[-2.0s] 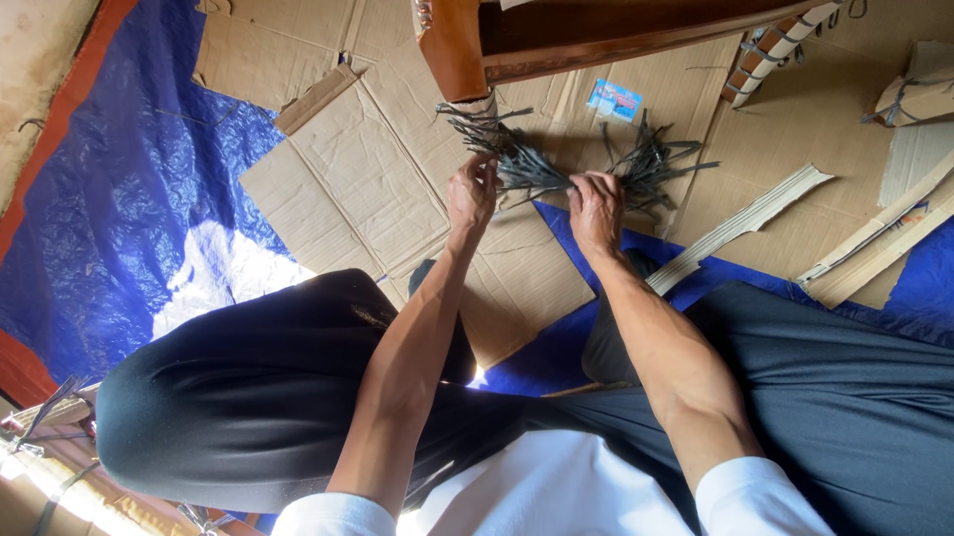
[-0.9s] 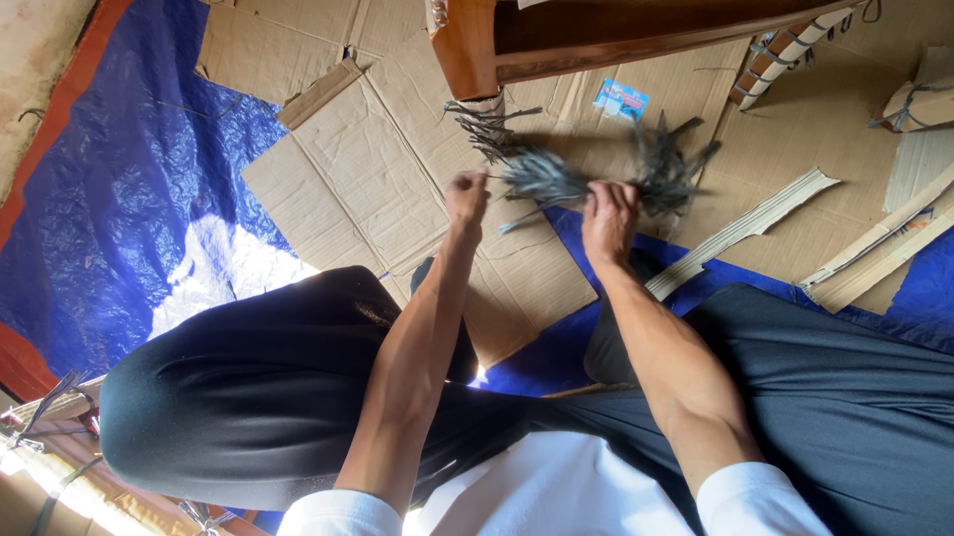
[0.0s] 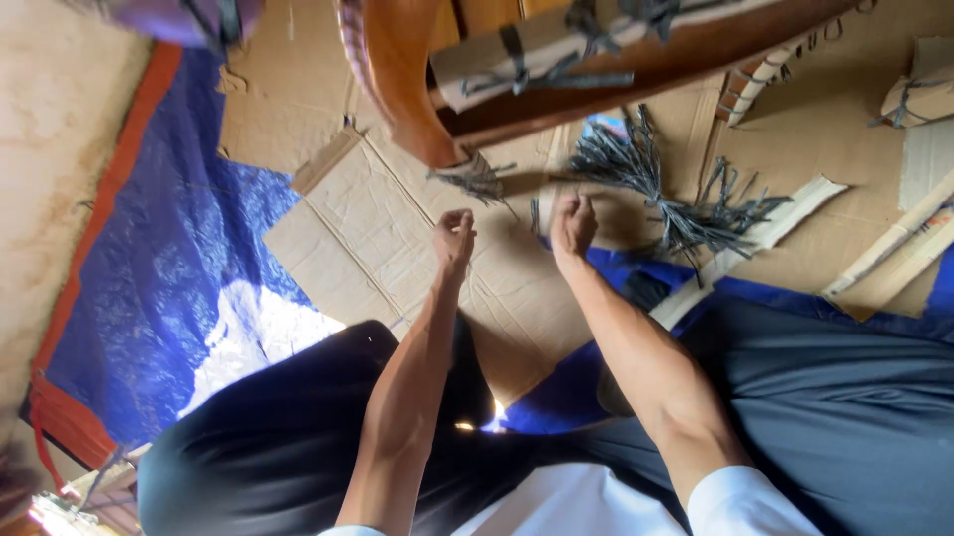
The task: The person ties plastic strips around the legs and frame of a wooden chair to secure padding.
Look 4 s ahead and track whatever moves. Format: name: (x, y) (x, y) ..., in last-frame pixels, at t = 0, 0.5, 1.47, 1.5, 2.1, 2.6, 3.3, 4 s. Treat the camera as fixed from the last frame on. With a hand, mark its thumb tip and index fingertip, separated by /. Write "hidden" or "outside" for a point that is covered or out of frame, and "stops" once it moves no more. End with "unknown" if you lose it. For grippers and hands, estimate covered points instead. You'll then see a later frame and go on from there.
single dark plastic strip: (504, 204) (498, 212) (487, 227) (486, 227) (491, 228) (486, 210) (487, 213) (496, 207)
left hand: (470, 211)/(470, 214) (467, 202)/(468, 203) (470, 238)/(475, 237) (470, 239)/(475, 238) (491, 243)/(492, 243) (482, 221)/(482, 215) (486, 216)/(492, 234) (450, 195)/(449, 200)
right hand: (566, 197)/(562, 199) (535, 180)/(536, 172) (501, 227)/(496, 218) (499, 226)/(495, 218) (504, 230)/(487, 221) (489, 227)/(488, 226) (490, 223)/(486, 216) (537, 206)/(540, 206)

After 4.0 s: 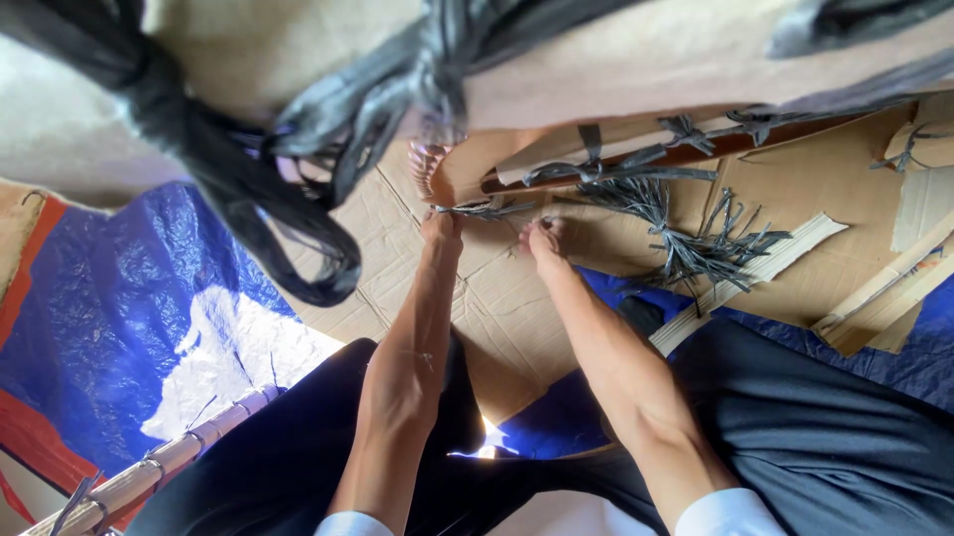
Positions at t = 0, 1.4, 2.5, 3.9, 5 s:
wooden chair with cardboard padding: (611, 127) (611, 127) (611, 127) (611, 127) (599, 94)
left hand: (443, 199)/(442, 204) (486, 207)/(492, 218) (486, 210)/(485, 214) (248, 82)/(251, 84) (294, 69)/outside
right hand: (535, 215)/(538, 214) (489, 219)/(485, 226) (498, 211)/(495, 213) (608, 177)/(612, 169) (922, 44)/(907, 44)

